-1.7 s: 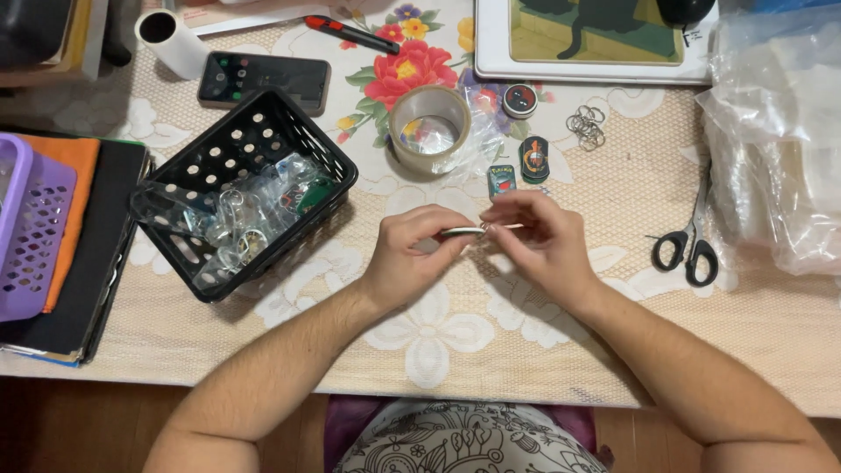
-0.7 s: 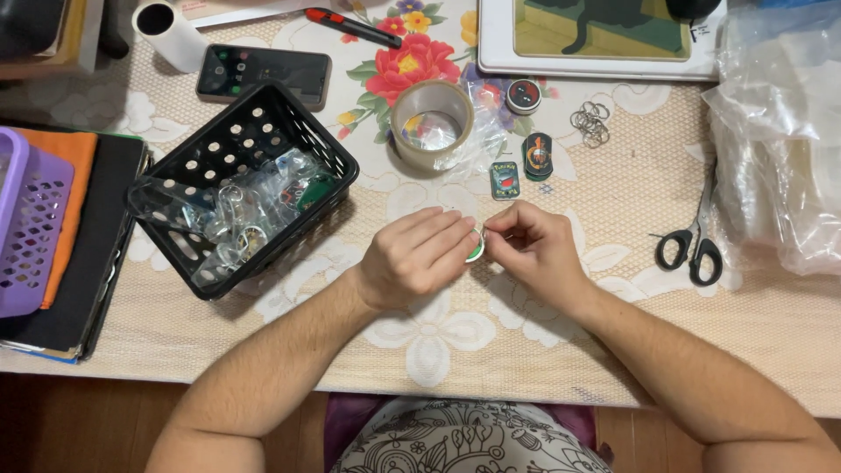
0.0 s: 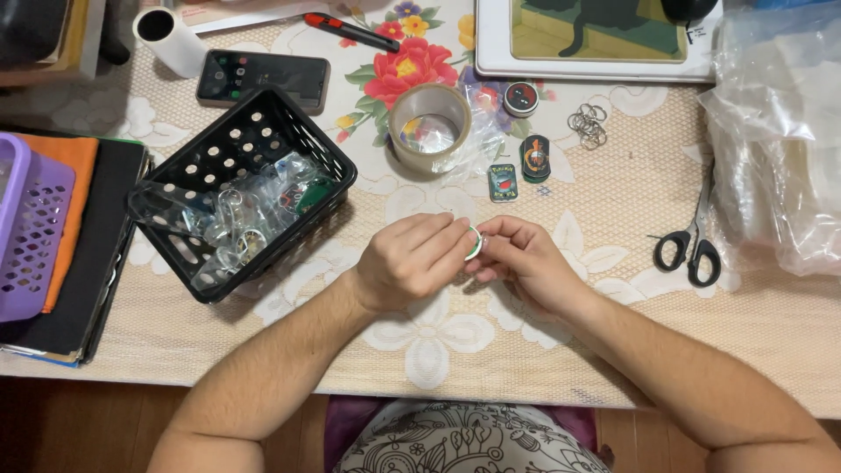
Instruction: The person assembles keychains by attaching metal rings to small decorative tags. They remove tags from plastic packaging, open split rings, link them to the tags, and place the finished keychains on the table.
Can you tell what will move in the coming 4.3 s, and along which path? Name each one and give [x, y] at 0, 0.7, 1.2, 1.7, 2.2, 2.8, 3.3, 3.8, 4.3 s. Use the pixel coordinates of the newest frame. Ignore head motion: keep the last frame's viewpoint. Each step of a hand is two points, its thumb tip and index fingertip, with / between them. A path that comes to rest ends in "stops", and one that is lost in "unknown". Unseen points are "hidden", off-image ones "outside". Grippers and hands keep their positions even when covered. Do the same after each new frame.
round green and white tag: [472, 244] [471, 243] [475, 242] [453, 209] [459, 211] [526, 85] [522, 94] stops
metal split ring: hidden hidden [484, 236] [596, 118] hidden hidden hidden hidden hidden
left hand: [481, 259]/[477, 239] [480, 253]/[474, 237] [476, 249]/[475, 233] [453, 215]/[463, 202] [461, 220]/[471, 193] stops
right hand: [476, 242]/[468, 243] [482, 247]/[474, 236] [486, 251]/[479, 245] [610, 122]/[603, 117] [469, 226]/[467, 197] [519, 113]/[518, 50] [513, 120]/[513, 71] [510, 119]/[503, 91] [512, 116]/[513, 71]

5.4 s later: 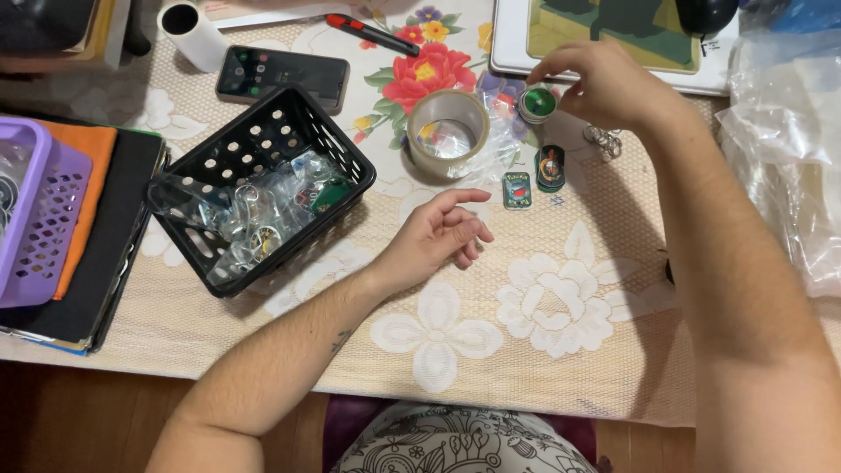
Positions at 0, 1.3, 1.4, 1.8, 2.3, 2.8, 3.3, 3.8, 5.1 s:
bagged black and orange keychain: hidden hidden hidden hidden [302, 87] [500, 222] hidden hidden hidden
dark green oblong tag: [328, 194] [328, 194] [328, 194] [328, 194] [328, 194] [328, 194] [328, 194] [328, 194] [379, 180]
left hand: [479, 225]/[489, 198] [343, 207]/[354, 187] [296, 221]/[290, 161] [290, 181]/[280, 190] [311, 131]/[302, 144] [485, 244]/[484, 206] outside unknown
right hand: [574, 100]/[534, 85] [599, 168]/[589, 121] [632, 183]/[630, 140] [621, 203]/[615, 166] [531, 236]/[523, 178] [512, 217]/[510, 205] [530, 236]/[524, 208] [534, 223]/[531, 212] [529, 246]/[524, 222]

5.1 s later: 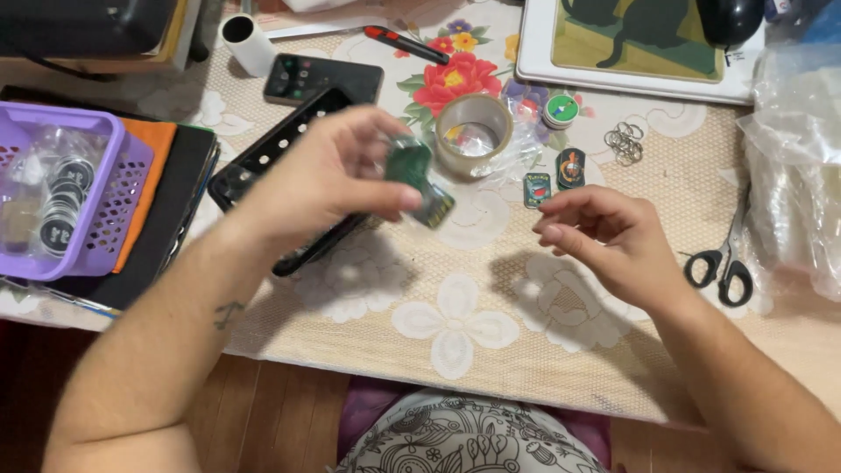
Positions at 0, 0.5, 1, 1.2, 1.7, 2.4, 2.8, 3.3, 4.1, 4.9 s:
dark green oblong tag: [409, 167] [516, 243] [535, 244] [533, 241] [548, 234] [545, 242] [519, 254] [490, 267] [484, 277] [472, 259]
small clear plastic bag: [406, 160] [511, 238] [523, 242] [522, 239] [536, 243] [532, 249] [515, 249] [531, 232] [536, 224] [527, 221]
bagged rectangular Pokemon keychain: [431, 206] [486, 266] [438, 240] [436, 238] stops
left hand: [418, 202]/[417, 158] [495, 248]/[492, 236] [448, 217]/[450, 193] [512, 246]/[498, 197] [510, 265]/[518, 238] [514, 276]/[524, 252] [520, 277]/[529, 253] [516, 246]/[520, 259] [513, 248]/[519, 262] [495, 223]/[507, 233]
right hand: [547, 236]/[542, 214] [523, 247]/[525, 233] [544, 237]/[533, 213] [543, 239]/[539, 207] [555, 226]/[568, 202] [527, 222]/[524, 210] [520, 225]/[511, 221] [533, 203]/[531, 182] [549, 182]/[548, 177] [543, 194]/[533, 189]

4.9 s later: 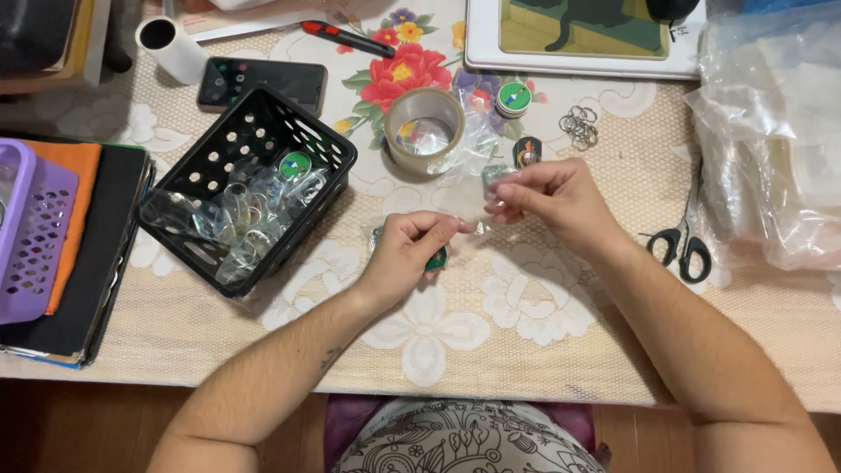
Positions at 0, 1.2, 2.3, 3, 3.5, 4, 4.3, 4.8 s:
dark green oblong tag: [435, 259] hidden [471, 251] [505, 223] [493, 231] [464, 238] [475, 230] [486, 244]
small clear plastic bag: [488, 214] [471, 140] stops
metal split ring: hidden hidden [453, 278] [474, 225] [476, 231] [483, 226] [490, 219] [492, 227]
left hand: [456, 220]/[469, 228] [426, 144]/[413, 152] [468, 222]/[475, 207] [479, 229]/[478, 219] [480, 241]/[464, 226] [481, 250]/[480, 211] [471, 233]/[486, 217] [484, 242]/[490, 227]
right hand: [501, 186]/[491, 180] [504, 139]/[504, 114] [468, 259]/[474, 214] [503, 221]/[508, 209] [484, 237]/[479, 226] [490, 227]/[485, 220] [498, 222]/[497, 208] [495, 226]/[503, 219]

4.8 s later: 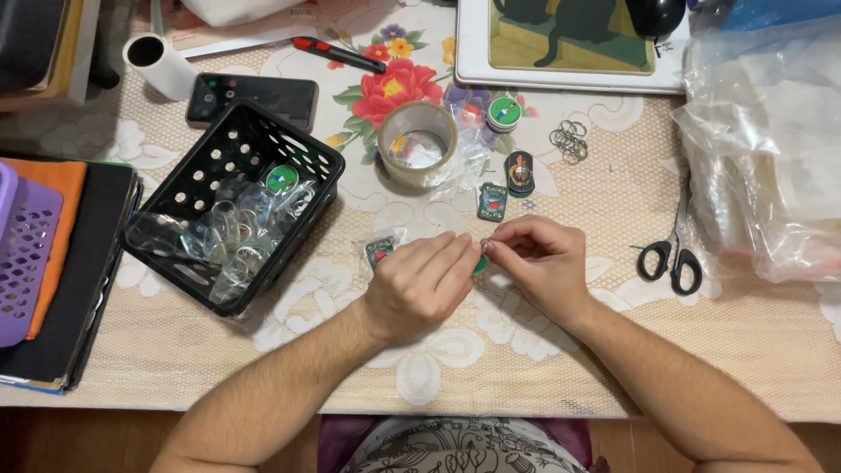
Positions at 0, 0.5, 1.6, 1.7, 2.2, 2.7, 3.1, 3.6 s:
dark green oblong tag: [478, 263] [474, 261] [472, 265] [472, 262] [472, 260] [472, 258] [473, 261] [461, 238]
left hand: [476, 262]/[482, 247] [471, 265]/[479, 250] [471, 273]/[480, 256] [477, 270]/[481, 254] [476, 268]/[474, 250] [476, 268]/[472, 247] [477, 268]/[472, 248] [458, 245]/[465, 229]
right hand: [487, 243]/[495, 236] [494, 247]/[491, 248] [481, 260]/[479, 249] [481, 255]/[479, 250] [484, 248]/[476, 241] [483, 254]/[475, 244] [480, 255]/[484, 250] [497, 238]/[492, 231]

